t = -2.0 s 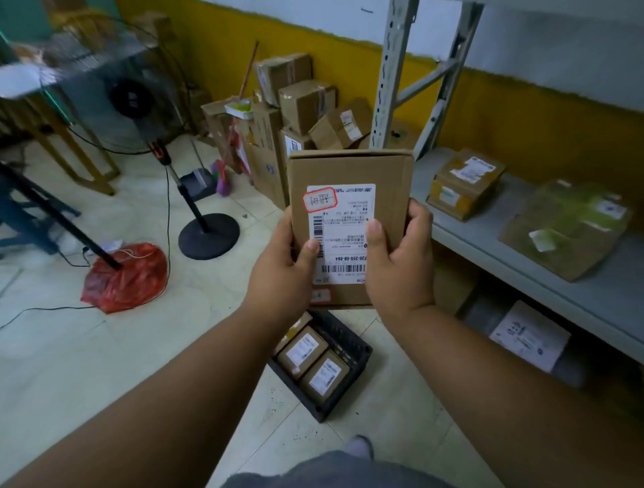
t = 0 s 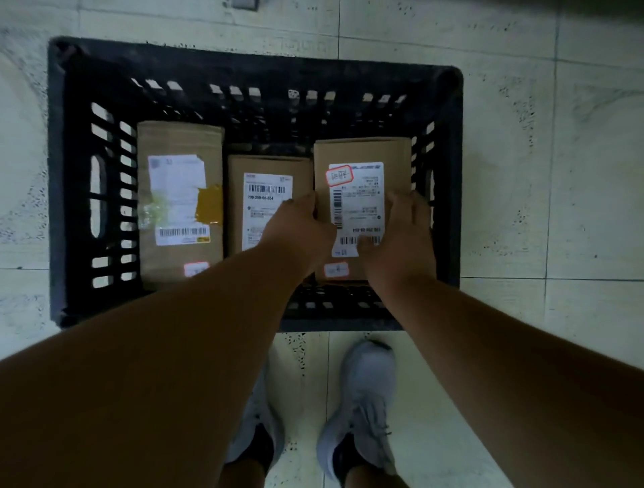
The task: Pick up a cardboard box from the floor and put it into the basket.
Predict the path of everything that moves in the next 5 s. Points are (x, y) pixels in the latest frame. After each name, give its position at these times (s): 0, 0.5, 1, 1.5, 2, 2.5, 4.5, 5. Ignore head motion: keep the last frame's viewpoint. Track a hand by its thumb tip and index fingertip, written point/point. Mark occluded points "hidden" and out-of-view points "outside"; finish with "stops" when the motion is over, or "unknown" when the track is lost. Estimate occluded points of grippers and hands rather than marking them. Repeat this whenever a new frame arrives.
flat cardboard box with white label and two red-edged stickers: (362, 209) (355, 209) (358, 235) stops
left hand: (329, 219)/(337, 213) (321, 232)/(316, 225) unknown
right hand: (361, 239)/(390, 190) (343, 242)/(346, 208) unknown

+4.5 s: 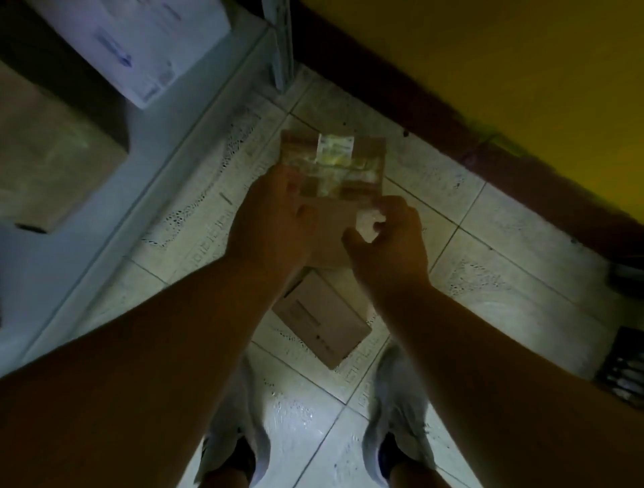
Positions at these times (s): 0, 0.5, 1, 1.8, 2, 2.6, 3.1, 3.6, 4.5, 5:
taped cardboard box with red print and yellowish label: (332, 168) (332, 163) (331, 87) hidden hidden hidden hidden hidden hidden outside
left hand: (306, 205)/(302, 175) (305, 174)/(290, 167) (236, 64)/(230, 51) unknown
right hand: (341, 229)/(366, 196) (339, 184)/(373, 171) (425, 84)/(421, 113) unknown

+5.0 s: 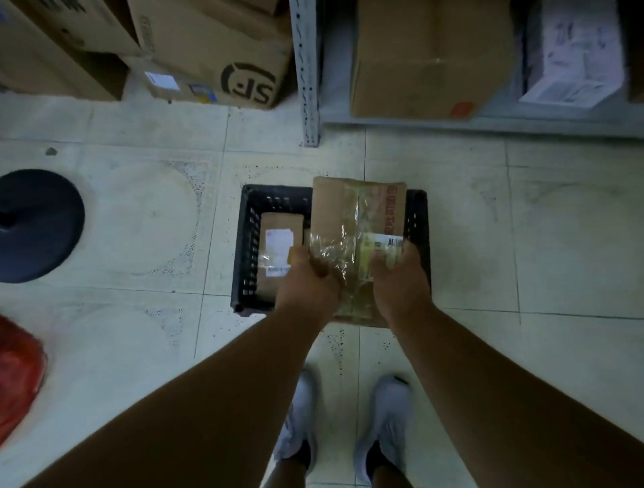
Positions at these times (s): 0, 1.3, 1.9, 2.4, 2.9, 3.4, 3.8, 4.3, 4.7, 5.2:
taped cardboard box with red print and yellowish label: (355, 250) (326, 262) (328, 260) (328, 258) (331, 262) hidden hidden hidden hidden hidden
left hand: (330, 278)/(330, 254) (312, 280)/(304, 258) (346, 268)/(344, 251) (347, 262)/(344, 246) (350, 273)/(352, 242) (588, 207)/(600, 150) unknown
right hand: (377, 252)/(391, 243) (341, 266)/(347, 257) (369, 245)/(365, 236) (365, 249)/(364, 226) (371, 257)/(373, 234) outside unknown

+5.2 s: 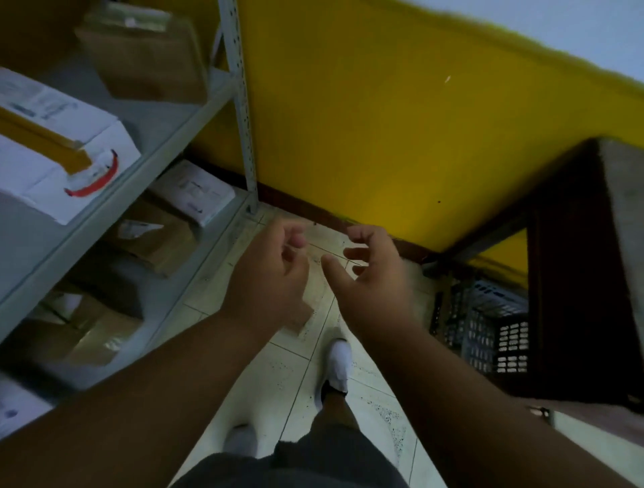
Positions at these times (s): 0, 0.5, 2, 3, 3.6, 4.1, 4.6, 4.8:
worn cardboard box with blue-and-white label: (278, 269) (278, 269) (293, 57) outside outside hidden hidden hidden
left hand: (303, 250)/(307, 228) (291, 233)/(291, 232) (277, 37)/outside outside unknown
right hand: (324, 255)/(345, 229) (300, 243)/(307, 236) (320, 43)/(354, 38) outside outside unknown

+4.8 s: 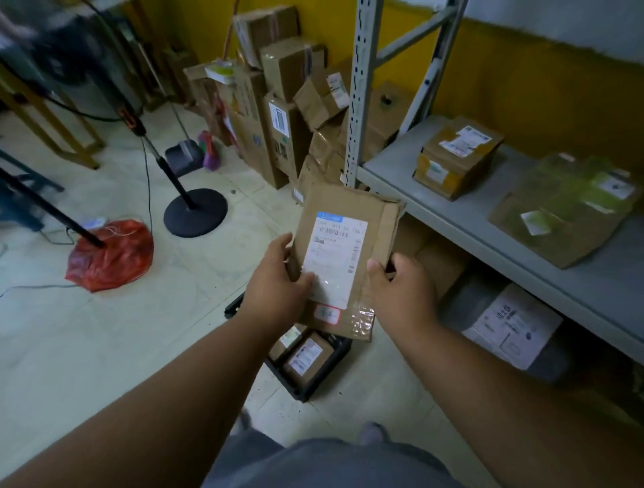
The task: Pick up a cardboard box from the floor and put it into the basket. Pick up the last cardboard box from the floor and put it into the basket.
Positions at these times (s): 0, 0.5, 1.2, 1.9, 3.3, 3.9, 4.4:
worn cardboard box with blue-and-white label: (342, 260) (310, 266) (307, 339) (307, 352) hidden hidden hidden
left hand: (311, 271)/(289, 230) (286, 261)/(292, 242) (291, 346)/(302, 329) (288, 353)/(300, 344) outside unknown
right hand: (371, 258)/(372, 273) (327, 286)/(329, 282) (312, 354)/(325, 339) (294, 363)/(306, 363) unknown

